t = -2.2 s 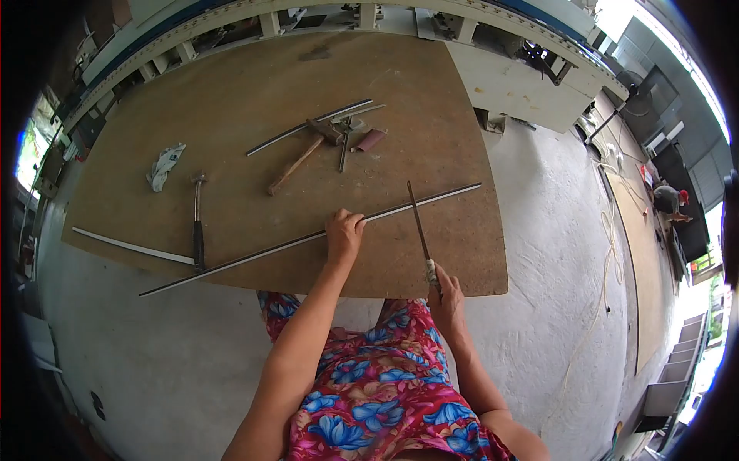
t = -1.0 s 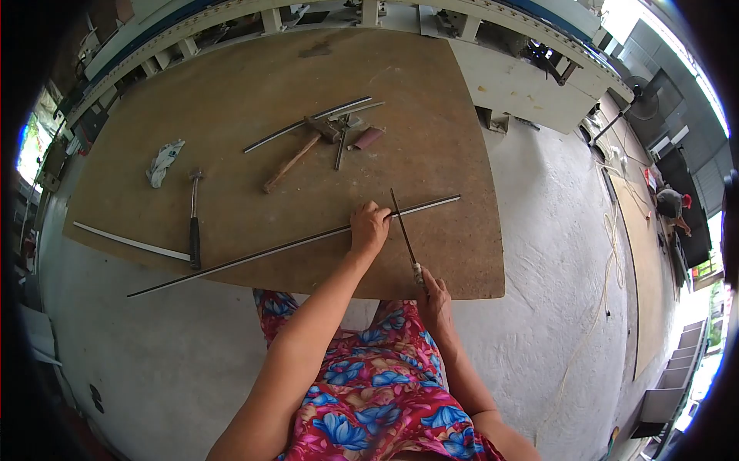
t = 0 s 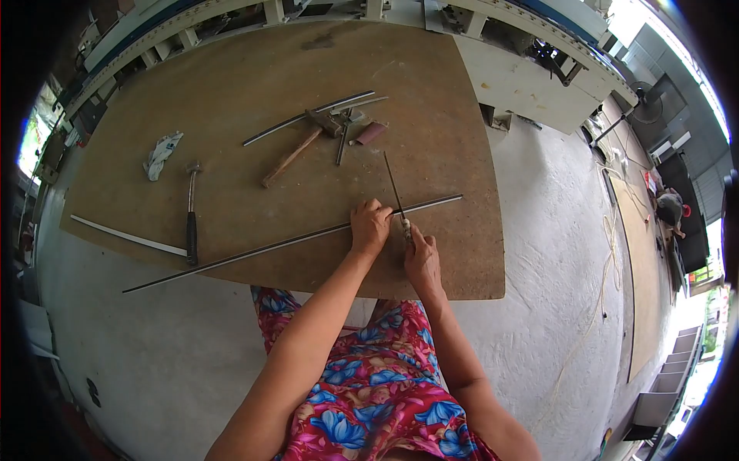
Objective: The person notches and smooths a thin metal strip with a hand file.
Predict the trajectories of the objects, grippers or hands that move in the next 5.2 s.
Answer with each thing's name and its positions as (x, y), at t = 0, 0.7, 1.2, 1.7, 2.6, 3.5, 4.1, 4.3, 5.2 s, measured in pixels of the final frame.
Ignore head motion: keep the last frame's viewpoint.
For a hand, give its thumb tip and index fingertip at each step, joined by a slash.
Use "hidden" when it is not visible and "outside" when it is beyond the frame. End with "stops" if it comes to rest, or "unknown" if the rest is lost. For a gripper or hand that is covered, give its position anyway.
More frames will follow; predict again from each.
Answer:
hand file with pale handle: (398, 203) (397, 202) (400, 214) (413, 255) (428, 252) (412, 250) (397, 200) (411, 248) (407, 233)
right hand: (413, 247)/(414, 226) (412, 245)/(412, 224) (415, 259)/(415, 239) (426, 302)/(427, 279) (438, 310)/(440, 288) (428, 297)/(429, 276) (410, 244)/(411, 225) (425, 293)/(426, 272) (423, 281)/(421, 259)

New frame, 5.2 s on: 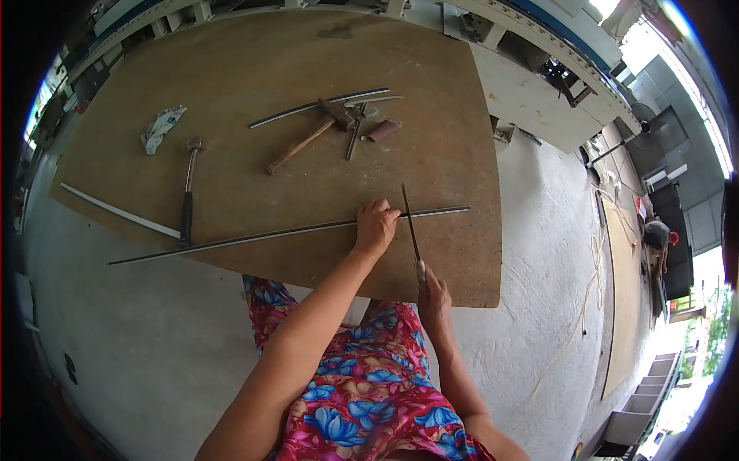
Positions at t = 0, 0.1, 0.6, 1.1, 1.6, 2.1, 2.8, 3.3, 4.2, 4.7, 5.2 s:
long thin metal strip: (293, 232) (296, 231) (301, 230) (302, 230) (302, 230) (292, 234) (327, 230) (347, 234) (343, 227) (328, 209) (333, 203)
hand file with pale handle: (413, 236) (409, 213) (418, 267) (410, 219) (423, 251) (419, 244) (429, 235) (401, 244) (402, 232) (382, 236) (345, 238)
left hand: (398, 218)/(397, 216) (398, 218)/(397, 216) (398, 218)/(397, 214) (396, 218)/(396, 213) (397, 217)/(397, 211) (341, 230)/(340, 207) (263, 249)/(261, 242) (357, 236)/(354, 223) (215, 317)/(207, 316) (252, 317)/(247, 315) (278, 305)/(272, 296)
right hand: (424, 285)/(425, 263) (420, 259)/(420, 238) (427, 318)/(430, 295) (421, 271)/(424, 248) (434, 299)/(436, 280) (430, 296)/(430, 273) (435, 288)/(439, 263) (414, 290)/(416, 270) (412, 281)/(417, 261) (397, 287)/(401, 264) (374, 293)/(373, 270)

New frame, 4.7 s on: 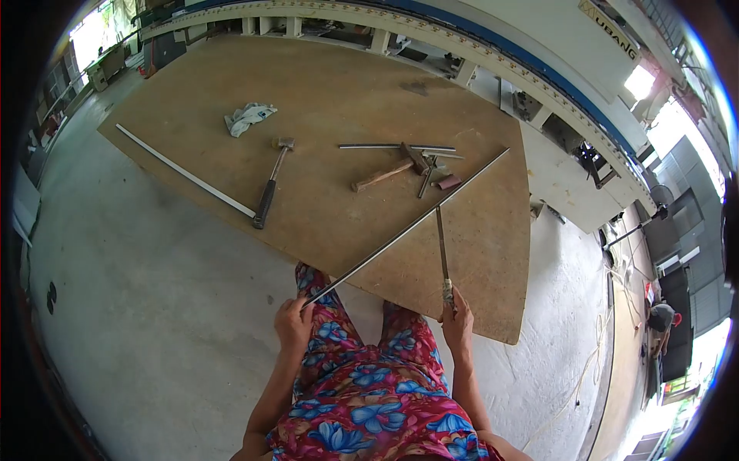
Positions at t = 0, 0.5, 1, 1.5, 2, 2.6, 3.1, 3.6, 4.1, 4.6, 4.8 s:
long thin metal strip: (410, 227) (420, 222) (409, 223) (414, 225) (428, 226) (433, 222) (432, 217) (432, 210) stops
hand file with pale handle: (443, 259) (419, 252) (380, 237) (359, 226) (384, 233) (386, 235) (381, 245) (372, 252) (365, 259) (363, 265) (363, 264)
left hand: (311, 304)/(306, 301) (339, 299)/(336, 290) (338, 304)/(337, 293) (338, 303)/(339, 290) (342, 296)/(337, 290) (337, 299)/(331, 294) (337, 286)/(331, 284) (348, 274)/(341, 272) stops
right hand: (448, 303)/(453, 285) (431, 302)/(435, 283) (401, 287)/(402, 266) (384, 274)/(384, 253) (404, 277)/(401, 258) (407, 280)/(403, 261) (402, 288)/(398, 278) (393, 289)/(388, 282) (386, 293)/(385, 285) stops

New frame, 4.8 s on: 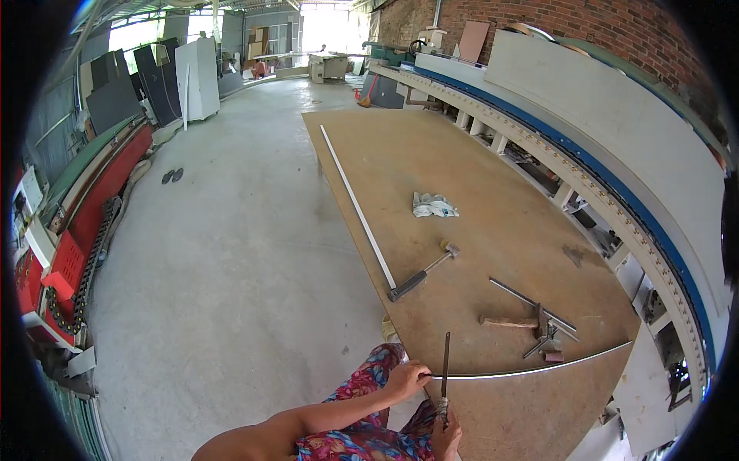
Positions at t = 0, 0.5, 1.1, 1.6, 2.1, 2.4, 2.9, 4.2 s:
right hand: (439, 415)/(443, 410) (439, 415)/(443, 405) (436, 416)/(440, 410) (437, 421)/(444, 409) (434, 423)/(442, 412) (437, 425)/(448, 413) (431, 431)/(443, 415) (431, 426)/(441, 407)

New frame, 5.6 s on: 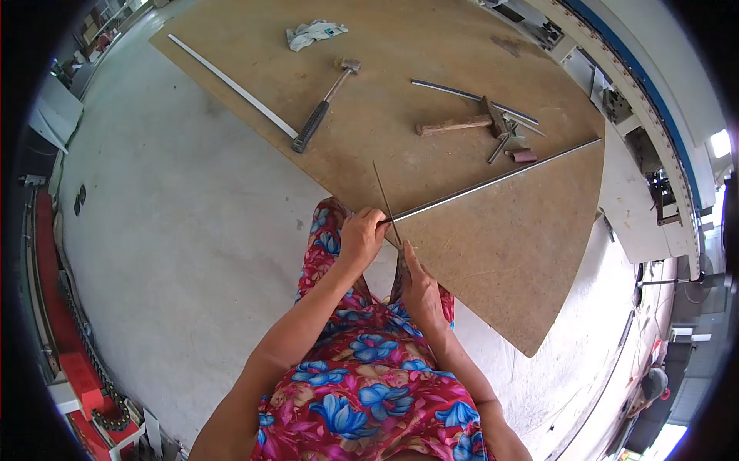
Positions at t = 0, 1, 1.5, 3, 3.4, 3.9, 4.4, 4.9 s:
long thin metal strip: (490, 182) (490, 182) (489, 181) (492, 182) (494, 181) (496, 182) (503, 181) (506, 180)
hand file with pale handle: (393, 220) (395, 227) (399, 238) (392, 221) (401, 245) (400, 248) (463, 244) (423, 150)
right hand: (410, 280)/(411, 249) (410, 282)/(413, 252) (415, 289)/(415, 260) (408, 276)/(410, 248) (414, 299)/(417, 270) (418, 300)/(420, 270) (467, 297)/(471, 272) (432, 203)/(440, 180)

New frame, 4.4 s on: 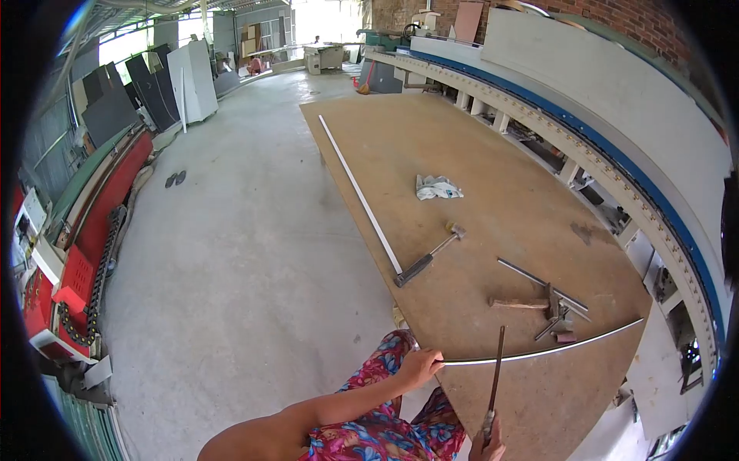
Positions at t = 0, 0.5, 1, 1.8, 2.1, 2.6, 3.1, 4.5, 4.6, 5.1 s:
hand file with pale handle: (494, 390) (490, 317) (495, 319) (509, 395) (470, 321) (340, 333) (477, 340) (457, 374) (453, 374) (448, 374)
left hand: (443, 364)/(437, 360) (442, 366)/(438, 360) (442, 366)/(439, 360) (450, 376)/(443, 376) (394, 277)/(388, 285) (283, 294)/(282, 300) (404, 330)/(402, 333) (437, 368)/(440, 352) (439, 366)/(442, 352) (439, 364)/(440, 360)
right hand: (482, 428)/(492, 411) (482, 358)/(494, 343) (482, 359)/(496, 345) (497, 422)/(496, 415) (476, 366)/(473, 357) (377, 364)/(369, 340) (471, 387)/(476, 371) (448, 417)/(458, 402) (446, 418)/(455, 402) (443, 418)/(454, 397)

